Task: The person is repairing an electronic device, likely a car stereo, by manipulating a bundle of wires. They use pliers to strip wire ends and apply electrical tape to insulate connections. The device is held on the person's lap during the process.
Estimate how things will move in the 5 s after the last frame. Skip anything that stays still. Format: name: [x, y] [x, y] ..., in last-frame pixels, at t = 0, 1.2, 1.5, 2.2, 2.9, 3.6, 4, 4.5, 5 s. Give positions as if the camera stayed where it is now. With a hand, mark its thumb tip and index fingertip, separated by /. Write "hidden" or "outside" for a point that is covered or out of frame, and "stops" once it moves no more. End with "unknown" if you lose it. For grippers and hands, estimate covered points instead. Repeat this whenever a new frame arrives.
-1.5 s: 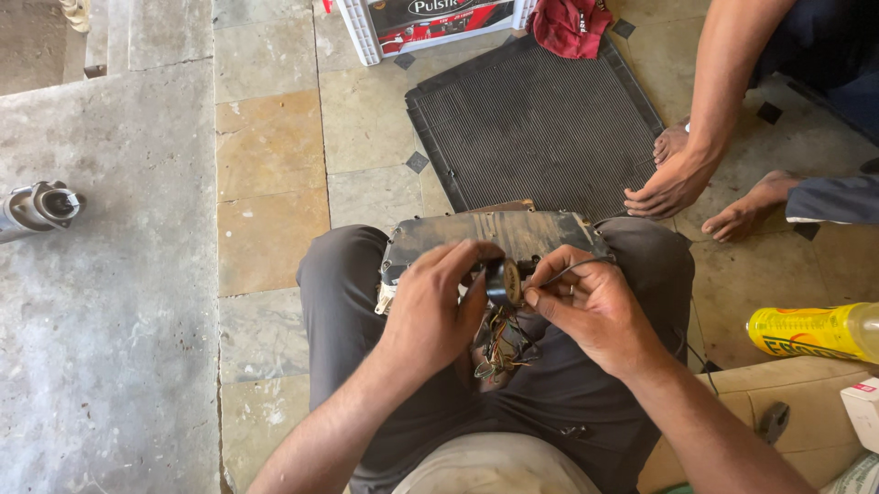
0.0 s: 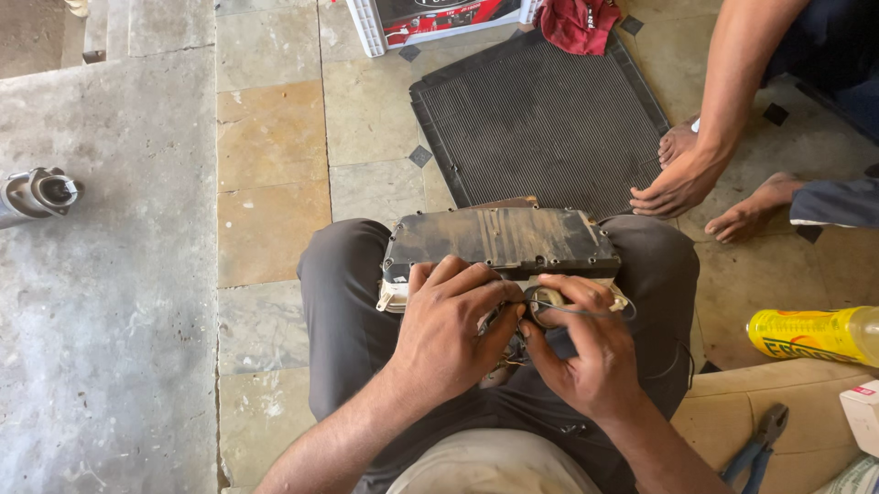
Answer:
black electrical tape roll: [544, 305] [539, 307] [528, 269] [538, 309] [536, 327] [541, 304] [543, 291] [544, 322] [535, 328]
left hand: [518, 313]/[518, 297] [524, 337]/[517, 281] [520, 305]/[515, 244] [519, 319]/[520, 296] [513, 321]/[532, 295] [508, 311]/[542, 236] [525, 317]/[530, 273] [522, 323]/[529, 293] [516, 310]/[525, 298]
right hand: [524, 323]/[542, 308] [567, 311]/[535, 289] [536, 305]/[543, 275] [528, 324]/[545, 281] [555, 319]/[531, 295] [548, 306]/[534, 275] [531, 316]/[540, 302] [522, 326]/[535, 292] [530, 338]/[539, 297]

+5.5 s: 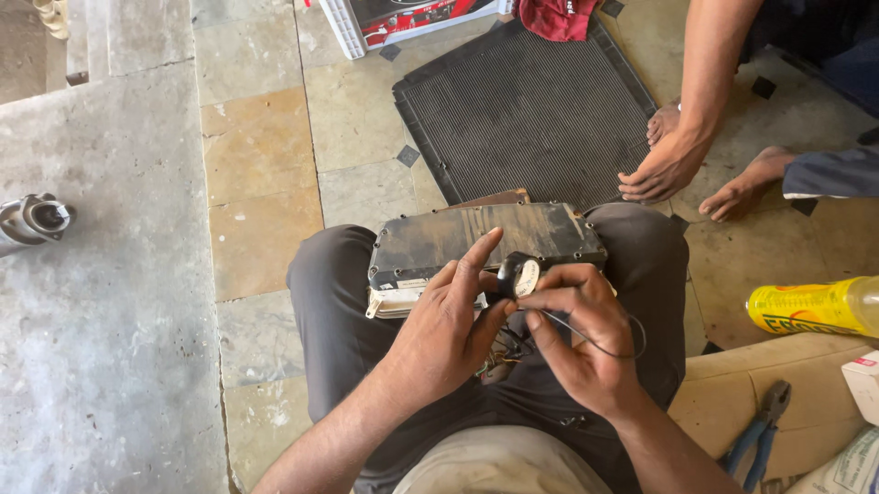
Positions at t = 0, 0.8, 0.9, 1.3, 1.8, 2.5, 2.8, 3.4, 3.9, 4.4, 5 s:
black electrical tape roll: [519, 274] [536, 322] [536, 327] [569, 358] [615, 402] [580, 312] [591, 318] [612, 369] [586, 416] [561, 422] [575, 416]
bundle of multicolored wires: [503, 350] [508, 348] [509, 348] [500, 330] [503, 327] [495, 349] [492, 343] [505, 345] [506, 343] [504, 344] [504, 351]
left hand: [507, 311]/[492, 230] [514, 316]/[522, 295] [510, 318]/[522, 295] [504, 297]/[519, 277] [520, 327]/[511, 304] [480, 298]/[488, 274] [441, 342]/[453, 318] [497, 390]/[504, 337] [517, 375]/[520, 349] [505, 366]/[518, 343] [489, 345]/[517, 326]
right hand: [529, 321]/[526, 304] [516, 322]/[527, 291] [518, 324]/[528, 304] [550, 378]/[543, 379] [586, 393]/[576, 381] [549, 290]/[559, 285] [549, 298]/[561, 290] [564, 360]/[561, 339] [544, 387]/[553, 377] [524, 396]/[528, 384] [531, 401]/[525, 383]

